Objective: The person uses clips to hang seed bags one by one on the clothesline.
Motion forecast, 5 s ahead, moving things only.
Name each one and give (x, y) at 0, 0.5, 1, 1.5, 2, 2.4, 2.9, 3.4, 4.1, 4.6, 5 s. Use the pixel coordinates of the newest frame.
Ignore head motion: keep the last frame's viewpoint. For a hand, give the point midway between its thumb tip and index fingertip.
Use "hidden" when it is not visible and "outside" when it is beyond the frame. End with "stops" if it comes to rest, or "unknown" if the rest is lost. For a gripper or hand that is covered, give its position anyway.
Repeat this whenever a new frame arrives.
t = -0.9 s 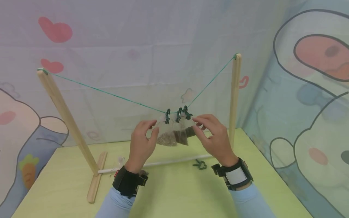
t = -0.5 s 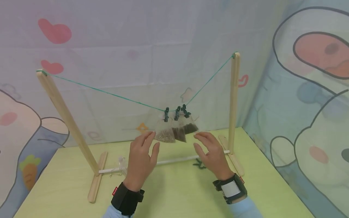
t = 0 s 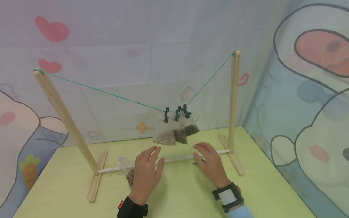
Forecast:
dark green plastic clip: (197, 163) (197, 163) (197, 163) (200, 162) (200, 166) (195, 163) (176, 158) (176, 158) (175, 162) (176, 163) (175, 166)
left hand: (167, 150) (173, 155) (186, 163) (191, 170) (191, 172) (188, 167) (184, 156) (183, 156) (182, 158) (182, 160) (164, 150)
right hand: (197, 147) (198, 150) (201, 154) (203, 159) (207, 166) (200, 164) (184, 161) (182, 162) (185, 156) (185, 158) (185, 160)

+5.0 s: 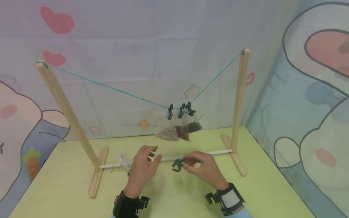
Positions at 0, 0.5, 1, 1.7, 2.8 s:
dark green plastic clip: (178, 165) (177, 167) (179, 171) (178, 167) (177, 136)
clear bag of brown seeds: (127, 165) (127, 165) (135, 168) (134, 168) (139, 152)
left hand: (166, 148) (134, 146) (130, 155) (133, 153) (150, 145)
right hand: (187, 158) (185, 161) (187, 163) (187, 161) (187, 136)

